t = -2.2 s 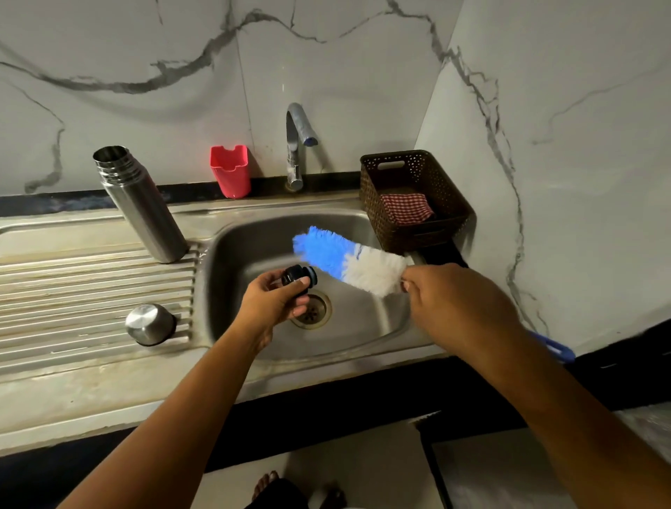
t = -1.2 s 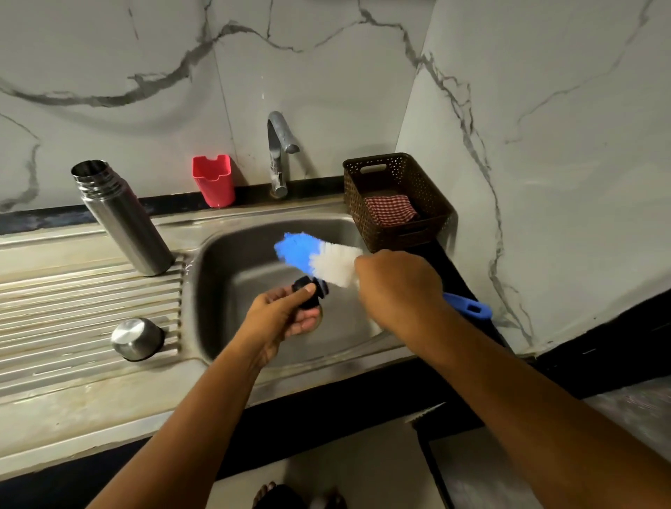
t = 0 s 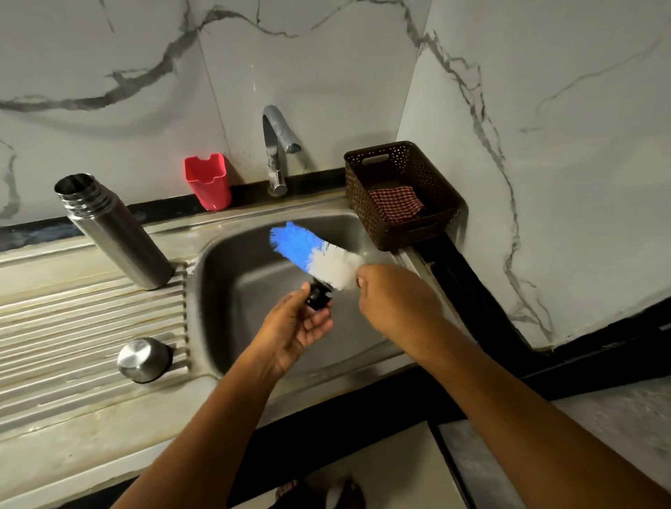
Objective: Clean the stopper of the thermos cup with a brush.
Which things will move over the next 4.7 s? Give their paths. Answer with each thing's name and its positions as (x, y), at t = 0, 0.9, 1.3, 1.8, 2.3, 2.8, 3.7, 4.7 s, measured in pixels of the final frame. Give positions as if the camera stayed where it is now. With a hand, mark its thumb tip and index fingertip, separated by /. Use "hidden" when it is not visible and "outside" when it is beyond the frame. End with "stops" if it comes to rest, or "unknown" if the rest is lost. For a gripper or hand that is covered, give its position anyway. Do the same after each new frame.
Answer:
blue and white bottle brush: (338, 268) (329, 274) (313, 274) (315, 267) (311, 279) (311, 273) (292, 281) (311, 284)
black thermos stopper: (319, 294) (274, 280) (287, 278) (305, 289) (275, 281) (294, 286) (275, 280) (278, 290)
left hand: (310, 284)/(323, 292) (259, 254)/(282, 290) (289, 264)/(293, 275) (306, 295)/(296, 280) (291, 292)/(280, 273) (284, 276)/(296, 293) (270, 269)/(284, 277) (293, 305)/(284, 285)
right hand: (369, 283)/(364, 283) (356, 292)/(356, 312) (346, 302)/(344, 292) (344, 292)/(346, 280) (348, 298)/(347, 287) (340, 290)/(340, 292) (310, 306)/(294, 319) (347, 303)/(353, 296)

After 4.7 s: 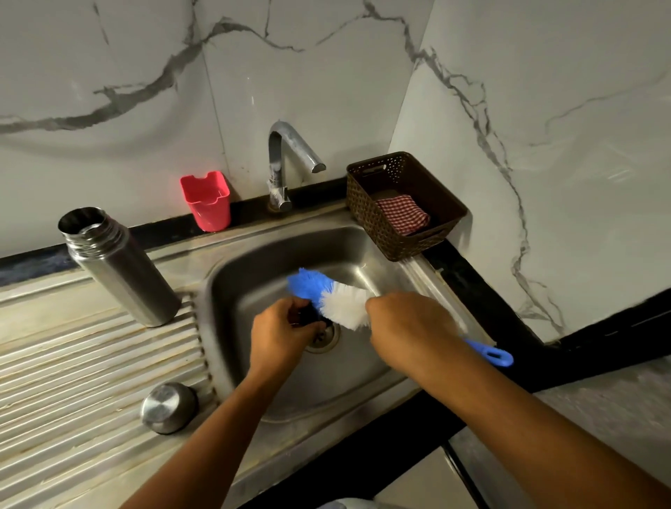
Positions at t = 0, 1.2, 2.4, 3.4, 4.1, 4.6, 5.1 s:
blue and white bottle brush: (348, 305) (350, 292) (343, 308) (357, 301) (343, 304) (323, 309) (297, 321)
black thermos stopper: (307, 314) (313, 297) (316, 315) (333, 309) (290, 299) (227, 314) (165, 353)
left hand: (324, 328)/(313, 308) (302, 298)/(317, 304) (313, 310)/(312, 315) (324, 326)/(317, 305) (291, 305)/(280, 305) (232, 320)/(219, 302) (178, 351)/(159, 332)
right hand: (392, 322)/(391, 314) (376, 312)/(362, 326) (368, 330)/(364, 337) (384, 312)/(376, 326) (372, 323)/(372, 337) (345, 330)/(345, 343) (320, 340)/(318, 354)

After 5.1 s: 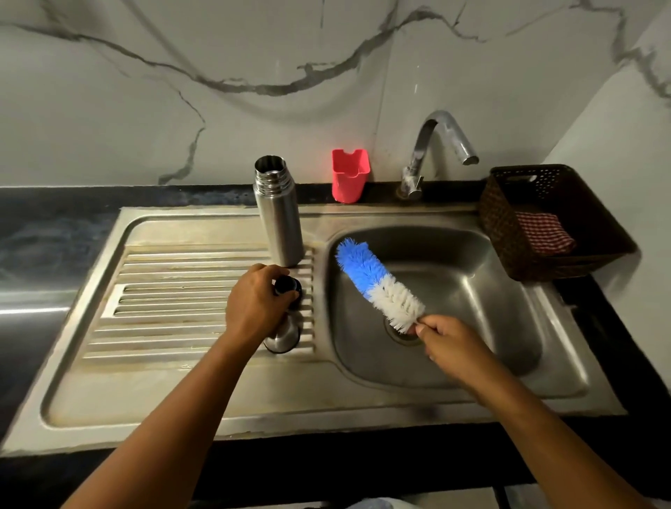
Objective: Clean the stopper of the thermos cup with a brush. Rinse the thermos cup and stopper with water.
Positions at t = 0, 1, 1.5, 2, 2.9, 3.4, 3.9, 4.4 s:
blue and white bottle brush: (397, 303) (395, 113) (363, 141) (358, 138) stops
stainless steel thermos body: (280, 214) (280, 214) (280, 214) (280, 214) (280, 214) (359, 220) (437, 247) (428, 250)
left hand: (296, 291)/(286, 271) (350, 196)/(348, 189) (351, 195)/(341, 178) (354, 192)/(345, 177) (260, 183)/(251, 185) (331, 168)/(357, 180) (428, 177)/(423, 178) (394, 190)/(403, 194)
right hand: (419, 327)/(413, 339) (427, 104)/(423, 93) (379, 107)/(375, 105) (369, 116)/(359, 103) (279, 229)/(297, 187) (342, 219)/(360, 190) (426, 238)/(438, 209) (420, 242)/(430, 218)

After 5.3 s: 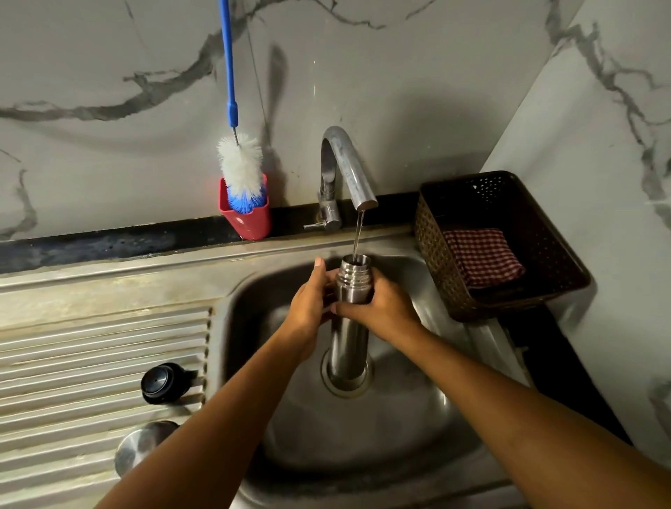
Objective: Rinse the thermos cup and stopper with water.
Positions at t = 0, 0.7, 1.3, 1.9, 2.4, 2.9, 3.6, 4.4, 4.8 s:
stainless steel thermos body: (350, 322) (341, 320) (359, 311) (358, 320) (351, 320) (350, 317) (349, 322) (357, 314) (362, 313)
left hand: (320, 261)/(350, 275) (322, 268)/(350, 280) (313, 266)/(343, 277) (311, 259)/(341, 270) (318, 258)/(345, 267) (320, 263)/(350, 278) (352, 290)/(357, 291) (357, 245)/(356, 252) (368, 246)/(359, 248)
right hand: (331, 315)/(349, 280) (324, 311)/(344, 270) (344, 311)/(364, 271) (337, 320)/(353, 279) (337, 321)/(348, 281) (333, 313)/(347, 278) (362, 279)/(341, 306) (368, 250)/(343, 268) (368, 245)/(335, 272)

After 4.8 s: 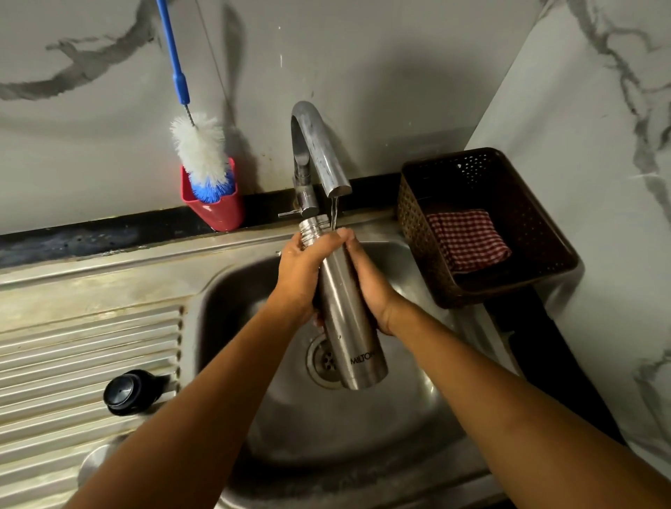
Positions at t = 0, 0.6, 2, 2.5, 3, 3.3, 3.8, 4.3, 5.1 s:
stainless steel thermos body: (344, 304) (352, 304) (341, 268) (348, 268) (335, 286) (343, 268) (342, 272) (348, 268) (343, 286)
left hand: (346, 235)/(337, 237) (351, 229)/(345, 226) (306, 233)/(337, 258) (317, 258)/(340, 293) (313, 203)/(345, 222) (311, 242)/(342, 271) (316, 215)/(348, 239) (317, 251)/(342, 274) (321, 215)/(351, 233)
right hand: (346, 233)/(312, 264) (356, 231)/(315, 270) (379, 220)/(337, 225) (395, 212)/(352, 221) (368, 221)/(329, 226) (386, 193)/(336, 216) (374, 216)/(335, 220) (390, 201)/(341, 223) (368, 219)/(334, 230)

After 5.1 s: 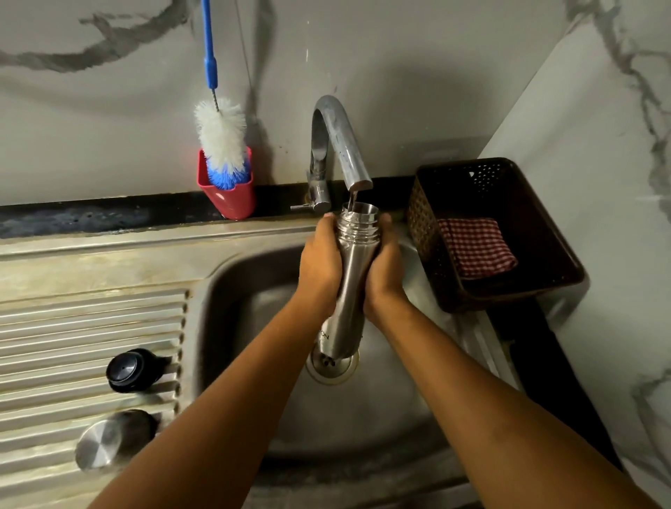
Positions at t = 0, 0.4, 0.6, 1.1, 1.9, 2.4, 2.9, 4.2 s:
stainless steel thermos body: (351, 281) (350, 260) (350, 258) (345, 296) (339, 299) (341, 295) (334, 300) (333, 285)
left hand: (335, 210)/(363, 230) (309, 253)/(328, 282) (325, 253)/(337, 268) (326, 233)/(355, 242) (298, 231)/(338, 249) (298, 235)/(334, 253) (296, 234)/(328, 249) (295, 237)/(329, 255)
right hand: (381, 217)/(346, 226) (405, 206)/(353, 218) (392, 215)/(352, 227) (317, 280)/(334, 246) (319, 300)/(335, 266) (321, 296)/(340, 263) (314, 296)/(335, 253) (317, 290)/(339, 253)

